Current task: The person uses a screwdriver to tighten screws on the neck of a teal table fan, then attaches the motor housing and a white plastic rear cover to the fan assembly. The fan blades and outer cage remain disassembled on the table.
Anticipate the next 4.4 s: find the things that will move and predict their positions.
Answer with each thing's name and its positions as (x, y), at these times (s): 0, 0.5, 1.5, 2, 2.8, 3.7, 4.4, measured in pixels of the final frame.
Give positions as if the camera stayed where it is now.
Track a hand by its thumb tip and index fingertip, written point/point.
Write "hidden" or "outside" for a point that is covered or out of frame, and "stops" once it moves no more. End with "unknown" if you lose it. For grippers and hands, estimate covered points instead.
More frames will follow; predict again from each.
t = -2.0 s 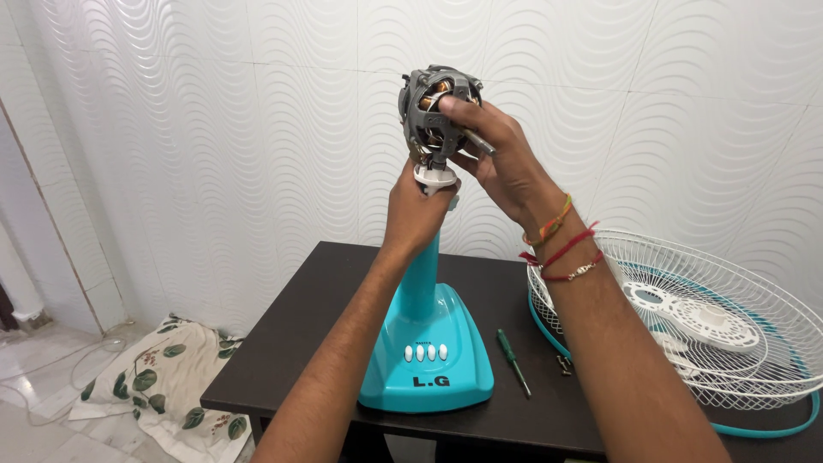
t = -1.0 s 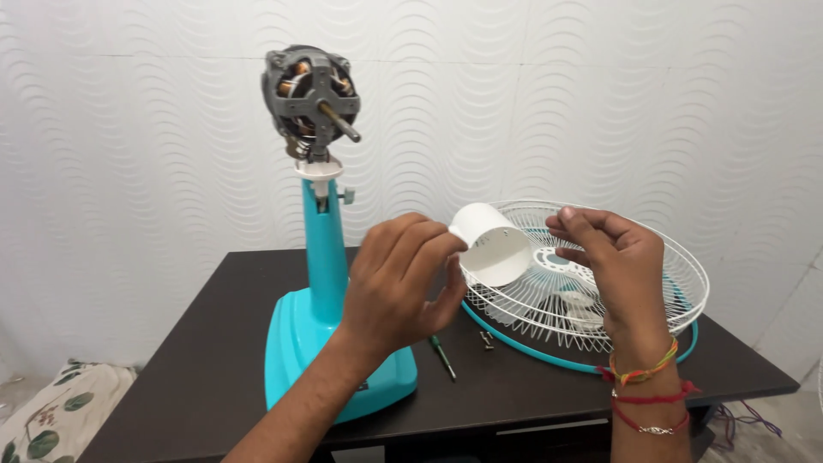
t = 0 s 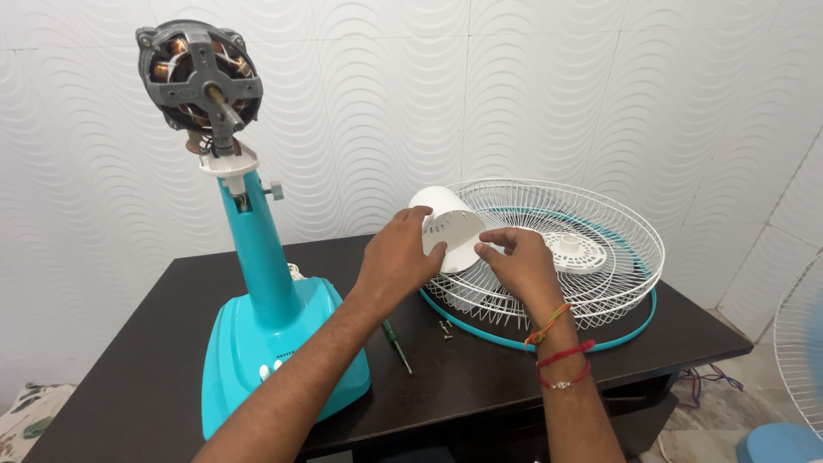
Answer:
white plastic rear motor cover: (446, 228) (451, 229) (436, 199) (432, 193) (446, 206) (451, 197) (454, 204)
left hand: (440, 247)/(425, 211) (457, 246)/(438, 209) (454, 239)/(444, 201) (441, 236)/(440, 201) (432, 238)/(432, 201) (434, 239)/(422, 202) (446, 230)/(434, 205)
right hand: (478, 247)/(485, 237) (465, 251)/(470, 243) (467, 240)/(465, 225) (460, 246)/(462, 233) (464, 260)/(483, 224) (454, 261)/(488, 199) (454, 252)/(497, 209)

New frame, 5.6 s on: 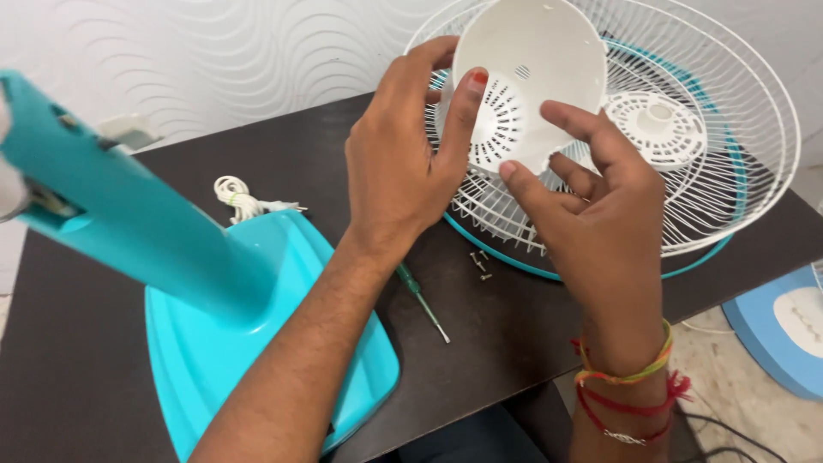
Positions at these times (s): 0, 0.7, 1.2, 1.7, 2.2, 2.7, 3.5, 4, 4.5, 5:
white plastic rear motor cover: (525, 85) (560, 38) outside hidden hidden hidden hidden hidden hidden hidden
left hand: (477, 79)/(456, 45) (468, 59)/outside (510, 14)/outside unknown
right hand: (510, 172)/(545, 111) (572, 120)/(662, 28) (605, 97)/outside (581, 51)/outside unknown

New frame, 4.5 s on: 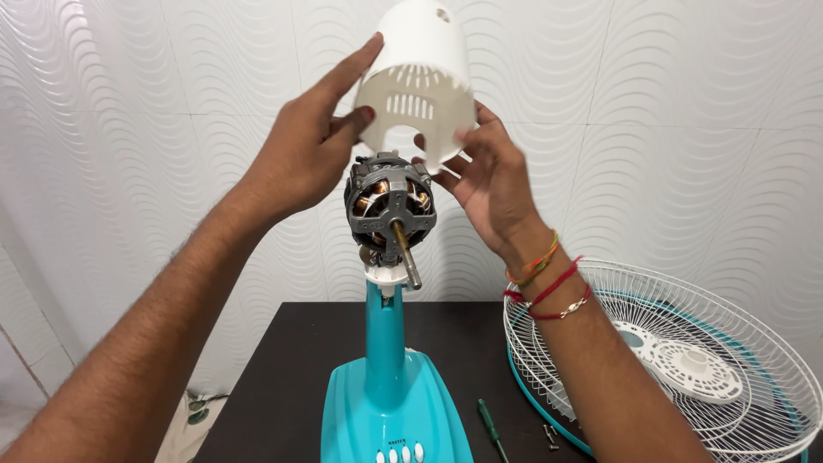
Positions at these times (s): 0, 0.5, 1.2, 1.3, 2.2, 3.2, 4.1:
white plastic rear motor cover: (417, 80) (431, 90) (489, 126) (490, 132) (479, 161) (473, 168) (423, 179)
teal table fan body with motor: (385, 334) (385, 334) (385, 334) (396, 362) (381, 350) (372, 330) (380, 333)
left hand: (369, 115)/(379, 40) (368, 102)/(368, 54) (427, 273)/(367, 245) (414, 264)/(381, 248) (401, 270)/(378, 248) (369, 278)/(366, 260) (378, 279)/(367, 247)
right hand: (456, 129)/(451, 92) (491, 91)/(446, 110) (531, 128)/(496, 142) (530, 132)/(497, 146) (523, 160)/(487, 167) (510, 170)/(485, 179) (461, 174)/(439, 189)

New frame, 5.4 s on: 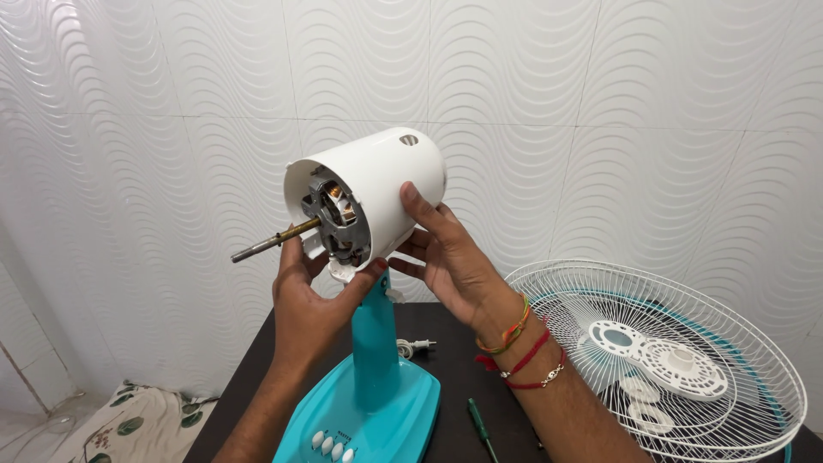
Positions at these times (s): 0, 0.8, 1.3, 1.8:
white plastic rear motor cover: (373, 193) (349, 216) stops
left hand: (375, 272)/(331, 226) (374, 301)/(308, 254) (380, 322)/(291, 261) (382, 345)/(326, 290)
right hand: (418, 195)/(399, 196) (406, 217)/(378, 218) (426, 247)/(408, 237) (389, 351)/(421, 309)

